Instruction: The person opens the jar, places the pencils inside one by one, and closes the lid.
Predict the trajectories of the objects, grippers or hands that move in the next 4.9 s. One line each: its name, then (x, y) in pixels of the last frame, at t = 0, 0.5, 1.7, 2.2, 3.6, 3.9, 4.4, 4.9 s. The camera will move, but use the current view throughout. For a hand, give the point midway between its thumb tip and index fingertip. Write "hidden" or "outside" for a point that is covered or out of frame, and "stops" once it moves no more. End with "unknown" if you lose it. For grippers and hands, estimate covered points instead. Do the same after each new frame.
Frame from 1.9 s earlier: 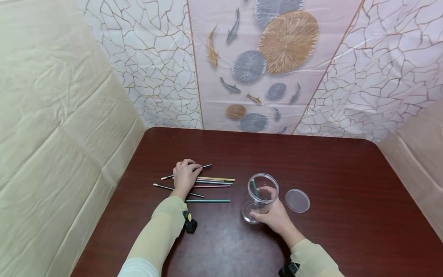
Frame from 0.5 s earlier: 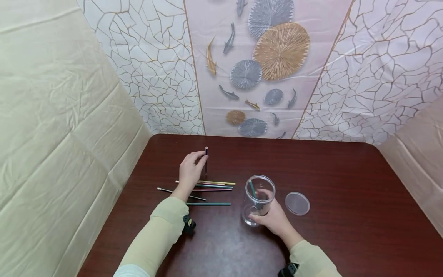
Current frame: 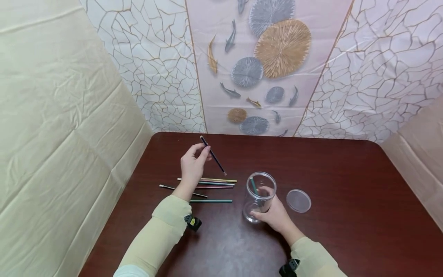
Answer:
dark blue pencil: (213, 155) (216, 152) (227, 156) (236, 167) (252, 186) (253, 188) (256, 197) (256, 197)
left hand: (214, 147) (211, 142) (216, 142) (225, 143) (245, 161) (246, 166) (242, 164) (237, 160)

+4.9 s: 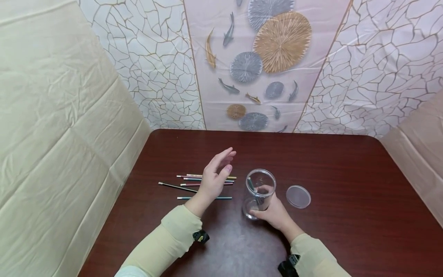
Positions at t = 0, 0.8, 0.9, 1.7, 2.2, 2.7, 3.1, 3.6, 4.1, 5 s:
teal pencil: (205, 198) (205, 198) (205, 198) (205, 198) (205, 198) (205, 198) (205, 198) (205, 197) (206, 195) (211, 178)
left hand: (236, 157) (231, 159) (229, 160) (222, 174) (223, 180) (225, 186) (226, 191) (229, 198) (229, 195) (223, 172)

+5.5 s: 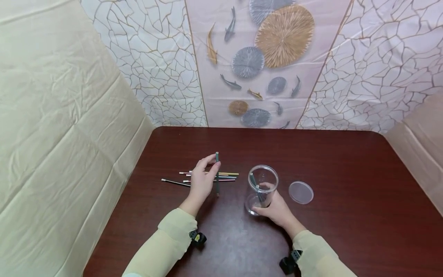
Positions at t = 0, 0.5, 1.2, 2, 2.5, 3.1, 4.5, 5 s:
teal pencil: (217, 174) (226, 171) (220, 163) (221, 156) (231, 163) (244, 170) (259, 190) (259, 190)
left hand: (223, 159) (226, 157) (210, 152) (200, 148) (216, 154) (236, 166) (259, 182) (258, 180)

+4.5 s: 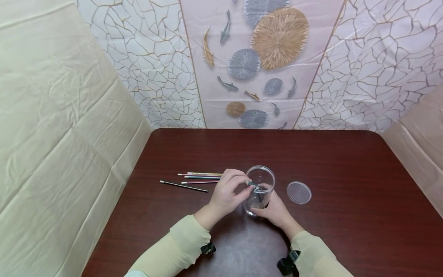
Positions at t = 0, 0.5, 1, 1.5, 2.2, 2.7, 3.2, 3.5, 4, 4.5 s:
left hand: (255, 182) (255, 181) (251, 179) (240, 175) (221, 172) (210, 176) (206, 179) (203, 180) (202, 187) (203, 189)

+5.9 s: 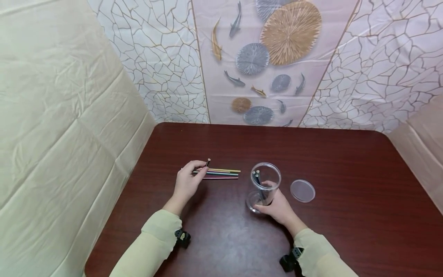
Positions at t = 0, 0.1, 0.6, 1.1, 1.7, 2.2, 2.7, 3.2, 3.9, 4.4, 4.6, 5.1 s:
black striped pencil: (201, 171) (207, 171) (207, 165) (207, 159) (213, 153) (222, 157) (232, 158) (239, 158) (249, 162) (256, 170) (257, 171) (258, 179)
left hand: (212, 166) (211, 164) (203, 151) (199, 145) (193, 141) (199, 143) (213, 139) (223, 136) (240, 136) (254, 143) (255, 145) (263, 153)

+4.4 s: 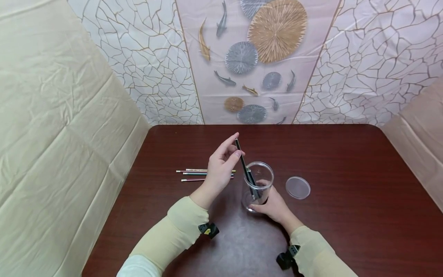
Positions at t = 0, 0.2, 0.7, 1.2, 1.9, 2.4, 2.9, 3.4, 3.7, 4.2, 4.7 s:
black striped pencil: (245, 169) (246, 171) (248, 178) (257, 190) stops
left hand: (243, 143) (245, 144) (254, 152) (238, 147) (234, 148) (233, 148) (232, 149) (232, 154) (233, 158) (233, 164) (229, 167)

